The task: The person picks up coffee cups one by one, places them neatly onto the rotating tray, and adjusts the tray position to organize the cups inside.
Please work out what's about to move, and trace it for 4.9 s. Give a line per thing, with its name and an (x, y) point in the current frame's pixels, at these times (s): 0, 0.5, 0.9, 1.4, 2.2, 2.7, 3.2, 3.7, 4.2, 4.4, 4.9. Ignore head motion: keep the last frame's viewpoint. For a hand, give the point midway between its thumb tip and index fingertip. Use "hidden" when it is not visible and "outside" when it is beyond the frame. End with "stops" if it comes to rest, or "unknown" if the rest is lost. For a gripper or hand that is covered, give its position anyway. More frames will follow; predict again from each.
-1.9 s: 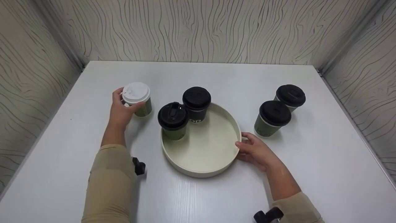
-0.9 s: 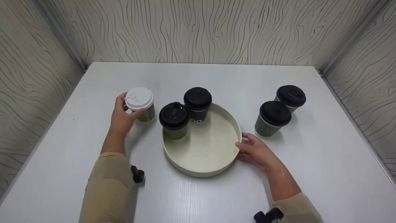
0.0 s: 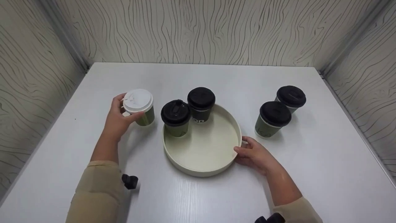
green paper cup with white lid: (140, 107) (138, 110) (138, 111) (138, 114) (144, 120) (155, 125) (170, 130) (179, 135) (178, 138) stops
left hand: (142, 108) (139, 111) (139, 113) (138, 115) (144, 123) (154, 129) (169, 134) (179, 138) (179, 140) stops
right hand: (240, 149) (240, 151) (239, 153) (242, 142) stops

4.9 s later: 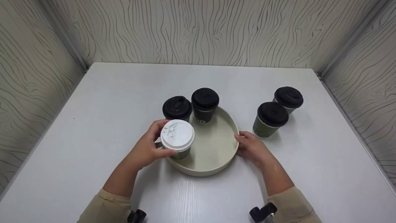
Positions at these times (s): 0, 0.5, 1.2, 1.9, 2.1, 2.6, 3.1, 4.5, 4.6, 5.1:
left hand: (179, 142) (179, 144) (178, 144) (160, 128) (158, 127) (159, 128) (158, 128) (171, 140) stops

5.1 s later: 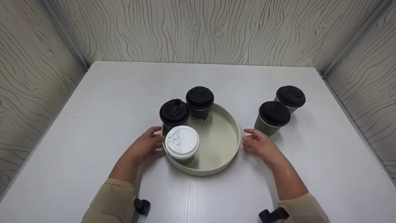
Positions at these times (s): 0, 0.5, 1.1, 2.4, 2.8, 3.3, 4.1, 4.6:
right hand: (247, 140) (257, 134) (290, 119) (288, 121) (282, 121) (281, 120) stops

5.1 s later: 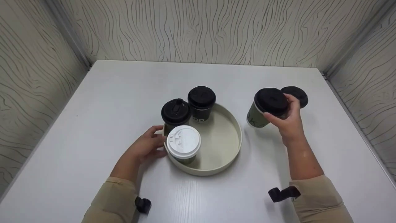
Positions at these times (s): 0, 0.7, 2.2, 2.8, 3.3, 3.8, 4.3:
green paper cup with black lid: (267, 108) (241, 105) (228, 116) stops
right hand: (277, 109) (253, 107) (236, 117) (235, 116) (236, 116) (241, 114) (247, 112)

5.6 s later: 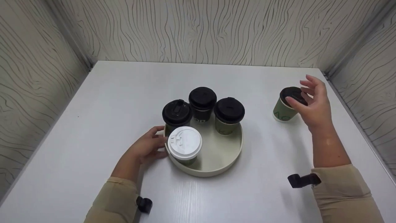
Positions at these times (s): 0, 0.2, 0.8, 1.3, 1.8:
right hand: (300, 93) (307, 92) (317, 96) (311, 102) (307, 102)

